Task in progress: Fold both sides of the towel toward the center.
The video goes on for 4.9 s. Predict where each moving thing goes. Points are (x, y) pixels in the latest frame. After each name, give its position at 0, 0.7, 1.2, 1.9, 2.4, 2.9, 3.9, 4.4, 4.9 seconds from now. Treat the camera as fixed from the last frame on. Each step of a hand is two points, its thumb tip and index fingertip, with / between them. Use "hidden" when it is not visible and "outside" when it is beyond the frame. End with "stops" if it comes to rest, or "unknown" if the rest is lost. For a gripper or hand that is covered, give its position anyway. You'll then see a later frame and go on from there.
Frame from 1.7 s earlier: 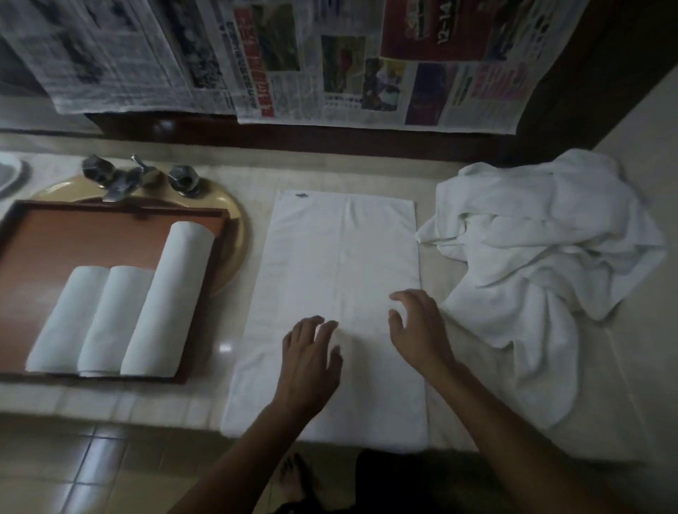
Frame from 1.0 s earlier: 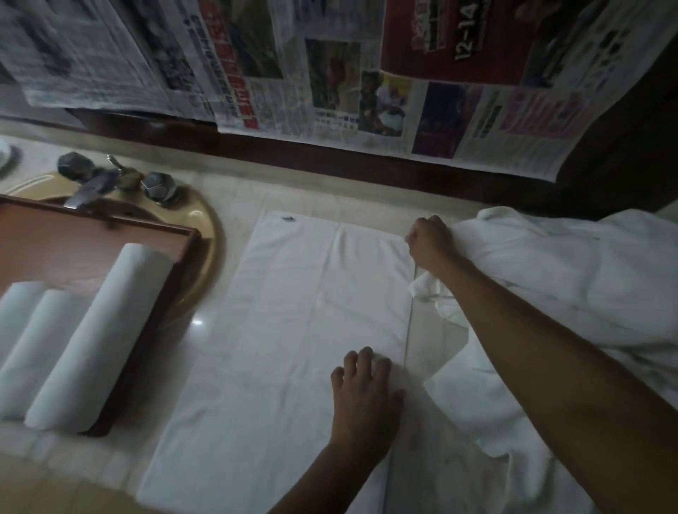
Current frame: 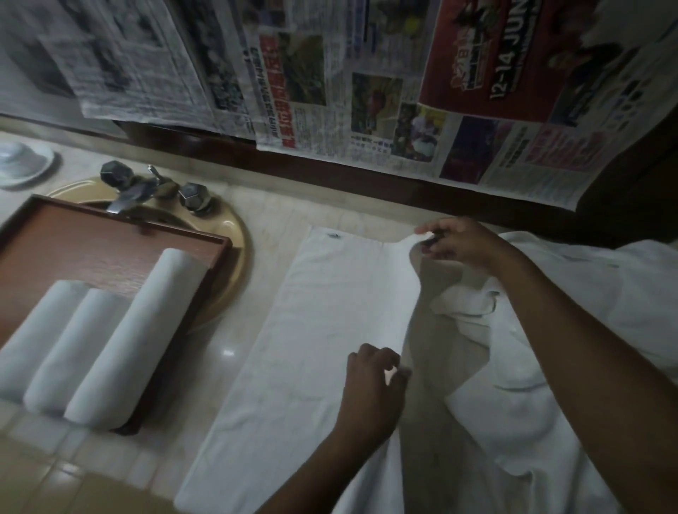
white hand towel: (323, 360) (300, 344) (297, 340) (299, 334) (298, 337) (294, 336) (285, 337) (278, 341) (279, 345)
left hand: (403, 366)/(403, 374) (268, 331)/(263, 342) (253, 334)/(246, 343) (271, 328)/(263, 338) (258, 331)/(244, 341) (266, 348)/(268, 358) (242, 353)/(237, 368) (222, 371)/(204, 381) (209, 412)/(200, 421)
right hand: (433, 251)/(418, 238) (315, 230)/(324, 235) (316, 228)/(326, 234) (310, 254)/(308, 238) (315, 253)/(310, 236) (298, 273)/(297, 251) (289, 291)/(285, 273) (290, 294)/(287, 273) (267, 329)/(268, 309)

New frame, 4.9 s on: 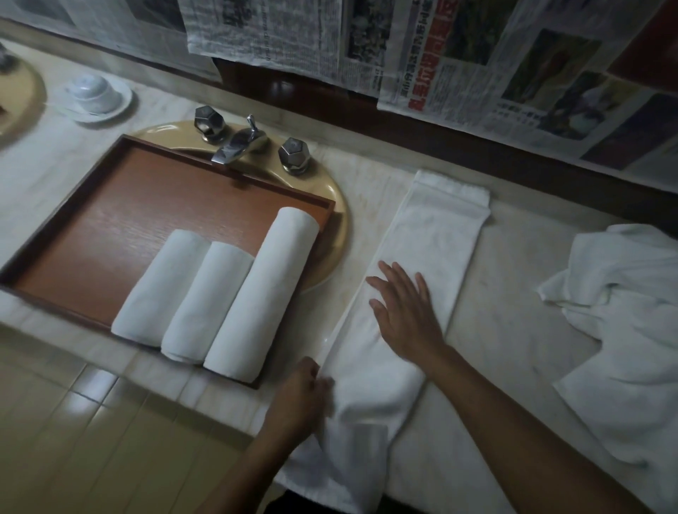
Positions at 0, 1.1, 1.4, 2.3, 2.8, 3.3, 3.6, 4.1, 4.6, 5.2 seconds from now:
white hand towel: (397, 318) (395, 326) (390, 332) (387, 335) (393, 328) (391, 326) (407, 315) (409, 310) (409, 306) (406, 326)
left hand: (329, 377)/(320, 385) (291, 472)/(295, 475) (284, 475)/(290, 486) (378, 409)/(389, 375) (387, 420)/(398, 370) (388, 411)/(398, 365) (391, 420)/(402, 375) (392, 421)/(403, 373) (385, 404)/(399, 369) (310, 464)/(335, 455)
right hand: (377, 300)/(373, 281) (348, 365)/(342, 337) (349, 367)/(341, 338) (401, 323)/(401, 295) (401, 257)/(406, 233) (396, 288)/(405, 261) (407, 252)/(413, 229) (417, 227)/(422, 208) (402, 432)/(422, 399) (384, 491)/(385, 459)

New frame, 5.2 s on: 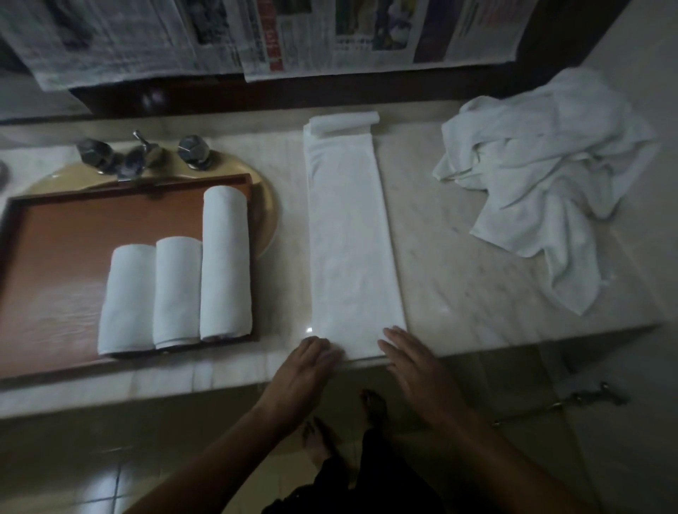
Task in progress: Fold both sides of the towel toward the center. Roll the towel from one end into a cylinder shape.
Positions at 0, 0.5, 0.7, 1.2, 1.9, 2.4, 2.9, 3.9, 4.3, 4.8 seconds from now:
white hand towel: (351, 235) (355, 243) (359, 241) (362, 246) (361, 247) (360, 243) stops
left hand: (328, 373)/(343, 354) (319, 380)/(335, 370) (325, 358)/(334, 352) (327, 353)/(333, 345) (325, 385)/(343, 370) (333, 350)/(339, 340) (325, 333)/(334, 325) (332, 344)/(340, 333) (329, 329)/(335, 328) (342, 353)/(356, 308)
right hand: (391, 362)/(382, 341) (418, 360)/(404, 354) (409, 347)/(404, 342) (408, 338)/(408, 334) (409, 359)/(387, 344) (409, 338)/(392, 330) (402, 324)/(398, 319) (408, 328)/(400, 320) (404, 339)/(383, 328) (393, 335)/(379, 317)

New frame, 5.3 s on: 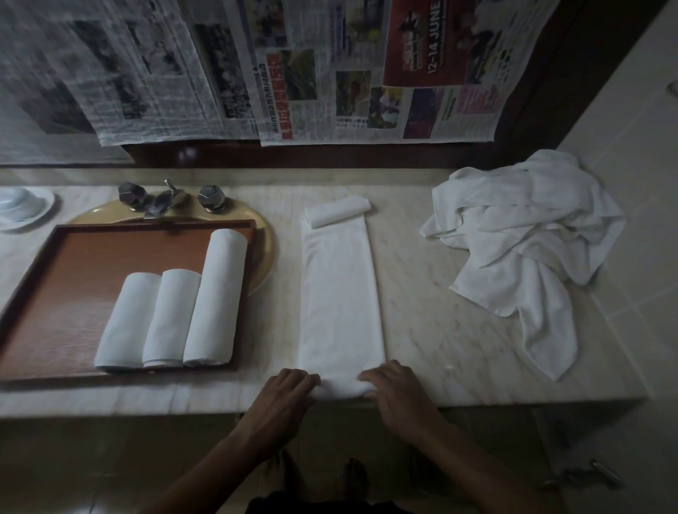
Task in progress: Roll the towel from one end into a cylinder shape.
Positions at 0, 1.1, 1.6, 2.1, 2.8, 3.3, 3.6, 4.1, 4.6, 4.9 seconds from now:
white hand towel: (341, 302) (342, 296) (341, 307) (341, 312) (341, 304) (342, 325) (341, 324) (342, 317) (341, 322) (343, 352)
left hand: (310, 401)/(320, 384) (323, 407)/(336, 359) (314, 391)/(323, 364) (307, 380)/(312, 372) (320, 395)/(329, 347) (317, 395)/(316, 371) (318, 382)/(315, 369) (329, 397)/(334, 360) (322, 385)/(322, 347) (321, 411)/(318, 387)
right hand: (368, 388)/(360, 374) (371, 387)/(356, 355) (372, 384)/(359, 358) (367, 369)/(360, 365) (363, 389)/(350, 354) (363, 395)/(361, 368) (366, 380)/(366, 360) (366, 389)/(351, 352) (362, 376)/(352, 341) (359, 406)/(359, 379)

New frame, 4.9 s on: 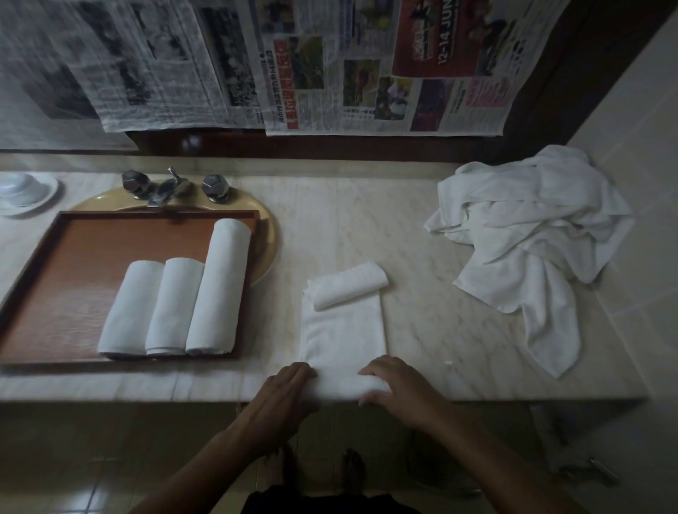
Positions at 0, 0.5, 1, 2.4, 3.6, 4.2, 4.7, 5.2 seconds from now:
white hand towel: (344, 344) (342, 335) (348, 330) (342, 331) (339, 336) (338, 323) (336, 312) (341, 327)
left hand: (321, 402)/(319, 378) (320, 374)/(312, 351) (325, 384)/(335, 341) (332, 395)/(334, 363) (317, 399)/(318, 356) (314, 353)/(306, 351) (323, 352)/(314, 323) (314, 371)/(324, 327)
right hand: (360, 397)/(360, 372) (367, 386)/(346, 362) (348, 292)/(346, 281) (302, 278)/(299, 255) (380, 414)/(367, 365) (370, 352)/(371, 337) (362, 370)/(350, 327) (364, 367)/(350, 327)

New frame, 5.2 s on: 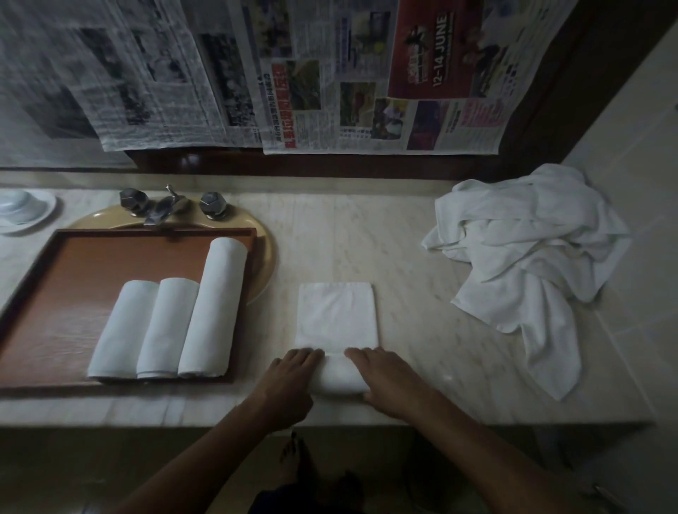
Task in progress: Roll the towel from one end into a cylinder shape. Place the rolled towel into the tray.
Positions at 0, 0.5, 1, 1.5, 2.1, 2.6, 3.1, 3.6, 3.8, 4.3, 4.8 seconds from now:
white hand towel: (338, 348) (341, 371) (340, 363) (337, 351) (345, 376) (339, 355) (338, 372) (299, 370) (257, 362) (44, 317) (83, 338)
left hand: (310, 393)/(321, 347) (320, 416)/(314, 378) (316, 380)/(314, 373) (315, 346)/(299, 353) (333, 401)/(339, 361) (321, 358)/(302, 334) (320, 363)/(326, 373) (266, 361)/(262, 351) (215, 361)/(213, 346) outside/(5, 334) (44, 352)/(59, 359)
right hand: (361, 389)/(347, 347) (361, 407)/(363, 372) (351, 404)/(350, 376) (353, 386)/(343, 339) (359, 413)/(352, 363) (359, 382)/(348, 323) (341, 398)/(343, 352) (318, 377)/(361, 329) (279, 374)/(286, 346) (63, 297)/(88, 269) (51, 302)/(95, 290)

